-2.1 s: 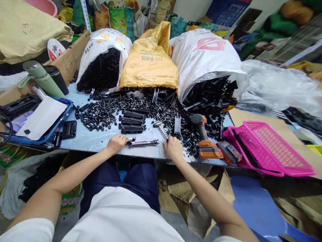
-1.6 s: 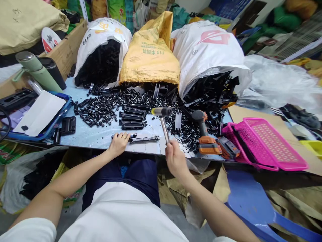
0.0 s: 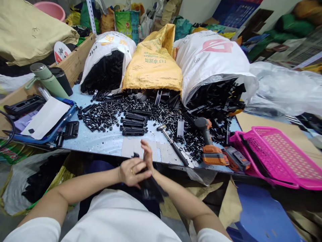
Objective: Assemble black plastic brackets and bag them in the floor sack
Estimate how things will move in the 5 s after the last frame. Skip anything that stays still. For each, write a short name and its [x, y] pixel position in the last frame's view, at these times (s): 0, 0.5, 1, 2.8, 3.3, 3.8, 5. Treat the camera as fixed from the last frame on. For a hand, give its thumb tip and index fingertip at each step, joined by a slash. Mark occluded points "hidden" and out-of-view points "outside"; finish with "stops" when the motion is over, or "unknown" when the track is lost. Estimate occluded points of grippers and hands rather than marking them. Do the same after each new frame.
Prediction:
black plastic bracket: [148, 183] [134, 113] hidden hidden hidden hidden hidden
black plastic bracket: hidden hidden [138, 110] [134, 137] [134, 147] [132, 145] [128, 147]
left hand: [142, 189]/[149, 171] [134, 137]/[132, 124] [94, 104]/[91, 106] [129, 132]/[132, 126] [130, 149]/[139, 143] [127, 145]/[136, 141] [140, 154]/[137, 146]
right hand: [141, 155]/[135, 147] [128, 121]/[127, 117] [143, 110]/[143, 109] unknown

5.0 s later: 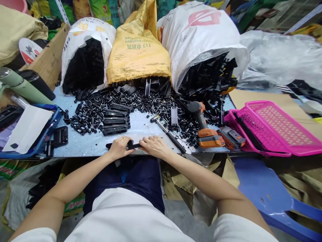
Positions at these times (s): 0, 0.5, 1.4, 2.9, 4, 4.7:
black plastic bracket: [122, 145] [134, 144] [130, 143] [136, 146] [137, 201] [127, 149]
long black plastic strip: [139, 146] [150, 151] [150, 151] [143, 149] [137, 211] [138, 148]
left hand: [135, 150]/[131, 142] [148, 115]/[150, 115] [116, 139]/[121, 142] [139, 153]/[138, 142] [119, 179]/[124, 183] [116, 143]/[111, 149]
right hand: [140, 147]/[142, 143] [154, 139]/[153, 137] [160, 122]/[160, 121] [143, 144]/[138, 142] [147, 190]/[145, 187] [122, 159]/[125, 146]

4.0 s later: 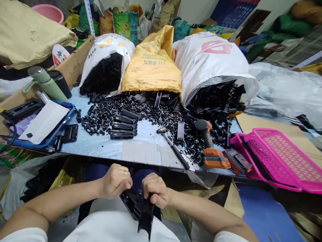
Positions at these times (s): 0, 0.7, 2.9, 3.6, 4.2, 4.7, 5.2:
orange cordless drill: [209, 143] [209, 143] [212, 134] [130, 91] [125, 97] [122, 106] hidden
black plastic bracket: [139, 208] [132, 155] [116, 146] stops
long black plastic strip: [146, 216] [147, 155] hidden hidden hidden hidden hidden
left hand: [129, 182]/[130, 188] [125, 147]/[118, 152] [142, 124]/[135, 115] [143, 125]/[137, 116] [144, 125]/[137, 116] [138, 137]/[132, 127] [138, 140]/[133, 128]
right hand: [154, 198]/[150, 196] [128, 164]/[132, 152] [196, 124]/[200, 123] [126, 98]/[127, 95] [125, 109]/[127, 106] [122, 117]/[124, 116] unknown

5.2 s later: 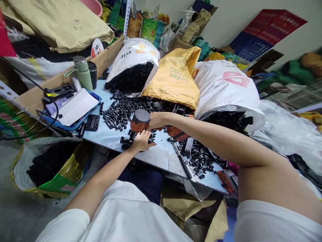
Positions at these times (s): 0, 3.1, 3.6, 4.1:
left hand: [156, 144]/[151, 132] [150, 125]/[151, 120] [153, 145]/[149, 132] [144, 155]/[145, 139]

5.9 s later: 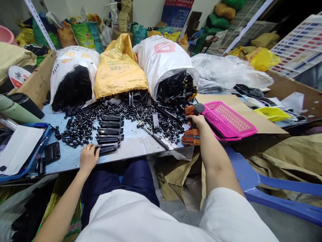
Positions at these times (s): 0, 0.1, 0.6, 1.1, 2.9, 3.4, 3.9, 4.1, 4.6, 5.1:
green and yellow woven sack: [43, 212] [43, 212] [43, 212] [43, 212] [37, 218] [44, 225] [44, 222] [54, 221] [36, 221] [36, 221]
left hand: [100, 148]/[98, 145] [98, 150]/[96, 148] [96, 153]/[95, 153] [104, 153]/[108, 156] outside outside outside [17, 228]/[10, 233] [70, 123]/[61, 123] [84, 116]/[71, 119]
right hand: [185, 117]/[189, 117] [184, 117]/[188, 117] [170, 108]/[175, 104] [113, 123]/[110, 118] [63, 204]/[63, 200] [80, 201]/[84, 198] [60, 199]/[68, 190] [71, 176]/[81, 172] [111, 171]/[116, 174] [111, 167]/[115, 170]

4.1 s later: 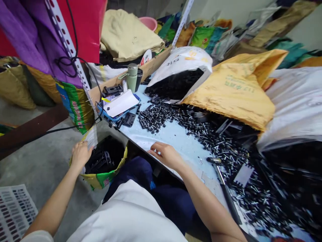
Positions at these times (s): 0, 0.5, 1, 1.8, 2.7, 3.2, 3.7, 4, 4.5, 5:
green and yellow woven sack: [103, 160] [97, 150] [97, 150] [97, 150] [97, 150] hidden hidden hidden hidden hidden
black pronged plastic piece: hidden hidden hidden hidden hidden hidden [171, 138] [170, 147] [167, 149] [166, 150]
left hand: [94, 146]/[89, 144] [154, 107]/[147, 102] [165, 108]/[152, 104] [180, 129]/[177, 120] [179, 129]/[177, 121] unknown
right hand: [148, 152]/[150, 154] [170, 178]/[170, 184] [168, 172]/[168, 178] [180, 130]/[178, 131] [207, 119]/[203, 116] [182, 115]/[182, 109] [171, 103]/[170, 103] [174, 101]/[172, 103] [196, 127]/[198, 121] [231, 124]/[236, 123]

